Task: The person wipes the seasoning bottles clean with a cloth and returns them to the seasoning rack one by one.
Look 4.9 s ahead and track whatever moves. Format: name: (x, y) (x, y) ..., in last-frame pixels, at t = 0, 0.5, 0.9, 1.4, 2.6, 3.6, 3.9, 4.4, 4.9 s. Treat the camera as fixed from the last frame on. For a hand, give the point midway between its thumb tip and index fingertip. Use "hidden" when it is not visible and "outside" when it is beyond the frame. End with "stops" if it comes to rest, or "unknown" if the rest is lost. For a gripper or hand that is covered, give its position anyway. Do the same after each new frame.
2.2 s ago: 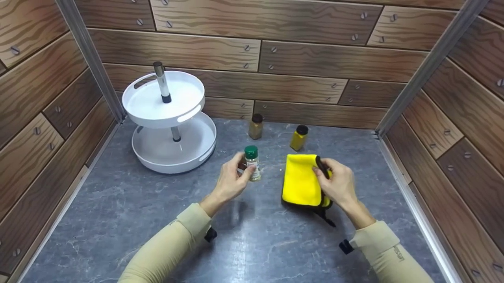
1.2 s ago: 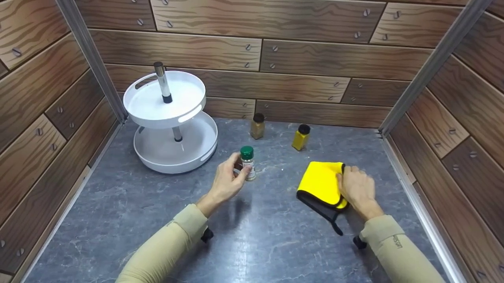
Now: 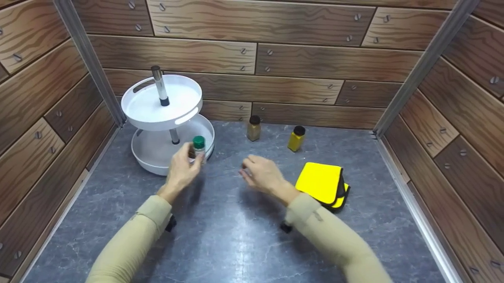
green-capped seasoning bottle: (200, 149) (184, 146) (178, 147) (173, 149) stops
left hand: (211, 154) (195, 152) (188, 153) (182, 155) (182, 150) (229, 145) (238, 144) (249, 141) (256, 138)
right hand: (251, 173) (221, 167) (209, 164) (204, 164) (210, 163) (279, 152) (300, 156) (336, 168) (343, 178)

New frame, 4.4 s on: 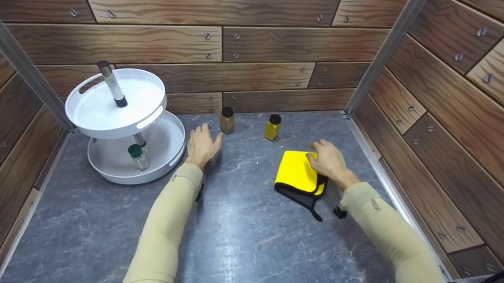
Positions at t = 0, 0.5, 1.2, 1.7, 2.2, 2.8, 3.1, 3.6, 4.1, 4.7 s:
yellow cloth with black trim: (299, 174) (299, 174) (299, 174) (303, 172) (303, 173) (300, 166) (290, 159) (260, 153) (240, 153) (246, 170)
brown seasoning bottle with black cap: (227, 120) (227, 120) (227, 118) (227, 120) (227, 126) (230, 137) (229, 143) (233, 156) (225, 161) (229, 171)
left hand: (224, 135) (231, 131) (233, 126) (232, 127) (234, 134) (237, 145) (236, 151) (240, 164) (235, 165) (239, 173)
right hand: (314, 154) (321, 162) (325, 170) (329, 178) (327, 173) (316, 156) (304, 150) (273, 140) (252, 160) (250, 158)

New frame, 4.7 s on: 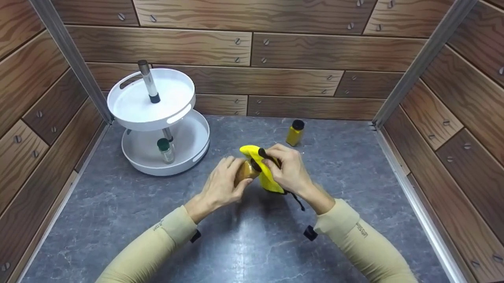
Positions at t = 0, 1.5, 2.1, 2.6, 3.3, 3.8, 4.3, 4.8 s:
yellow cloth with black trim: (264, 170) (261, 171) (267, 168) (263, 165) (265, 184) (265, 168) (262, 189) (269, 174)
brown seasoning bottle with black cap: (247, 171) (248, 174) (246, 168) (251, 164) (254, 163) (254, 164) (250, 157) (256, 167)
left hand: (257, 174) (255, 178) (254, 173) (260, 167) (261, 166) (263, 168) (259, 160) (264, 168)
right hand: (269, 160) (269, 168) (282, 160) (272, 160) (275, 173) (275, 165) (271, 185) (277, 163)

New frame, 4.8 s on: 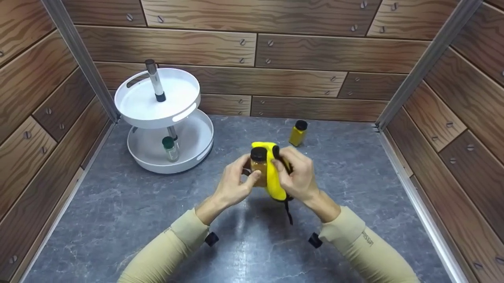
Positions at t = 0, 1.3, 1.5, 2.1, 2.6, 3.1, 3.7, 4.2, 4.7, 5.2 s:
yellow cloth with black trim: (272, 172) (275, 172) (275, 172) (275, 175) (275, 175) (272, 176) (269, 173) (266, 171) (264, 184) (268, 177)
brown seasoning bottle with black cap: (259, 166) (234, 170) (232, 173) (233, 176) (233, 178) (233, 177) (244, 174) (253, 168) (250, 162) (254, 167)
left hand: (268, 167) (242, 178) (242, 181) (242, 184) (240, 181) (242, 181) (252, 179) (260, 173) (260, 167) (263, 171)
right hand: (280, 162) (290, 162) (291, 164) (290, 165) (289, 166) (286, 167) (283, 164) (276, 163) (273, 178) (275, 170)

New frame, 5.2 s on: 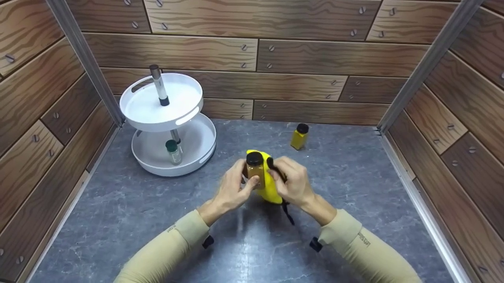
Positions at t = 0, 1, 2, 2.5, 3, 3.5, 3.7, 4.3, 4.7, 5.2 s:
yellow cloth with black trim: (269, 179) (267, 188) (267, 191) (273, 183) (280, 176) (279, 179) stops
brown seasoning bottle with black cap: (256, 170) (254, 164) (250, 160) (245, 162) (243, 169) (240, 178) stops
left hand: (264, 173) (263, 168) (259, 165) (255, 168) (250, 177) (248, 186) (249, 187) (248, 183) stops
right hand: (276, 172) (277, 177) (273, 188) (286, 174) (294, 168) (292, 169) stops

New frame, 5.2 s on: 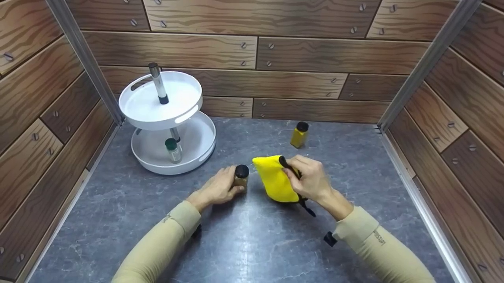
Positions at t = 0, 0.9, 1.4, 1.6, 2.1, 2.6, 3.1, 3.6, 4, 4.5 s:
yellow cloth with black trim: (276, 179) (268, 171) (263, 178) (262, 188) (267, 174) (266, 185) (266, 187) (270, 174) (266, 192) (270, 186)
brown seasoning bottle with black cap: (241, 178) (252, 169) (251, 168) (249, 164) (253, 170) (251, 165) (252, 164) (258, 172) (251, 165) (246, 165)
left hand: (250, 181) (259, 174) (261, 174) (258, 170) (262, 175) (261, 170) (262, 169) (267, 177) (262, 170) (255, 169)
right hand: (289, 170) (280, 163) (272, 176) (271, 182) (274, 169) (272, 178) (274, 176) (276, 168) (273, 186) (280, 178)

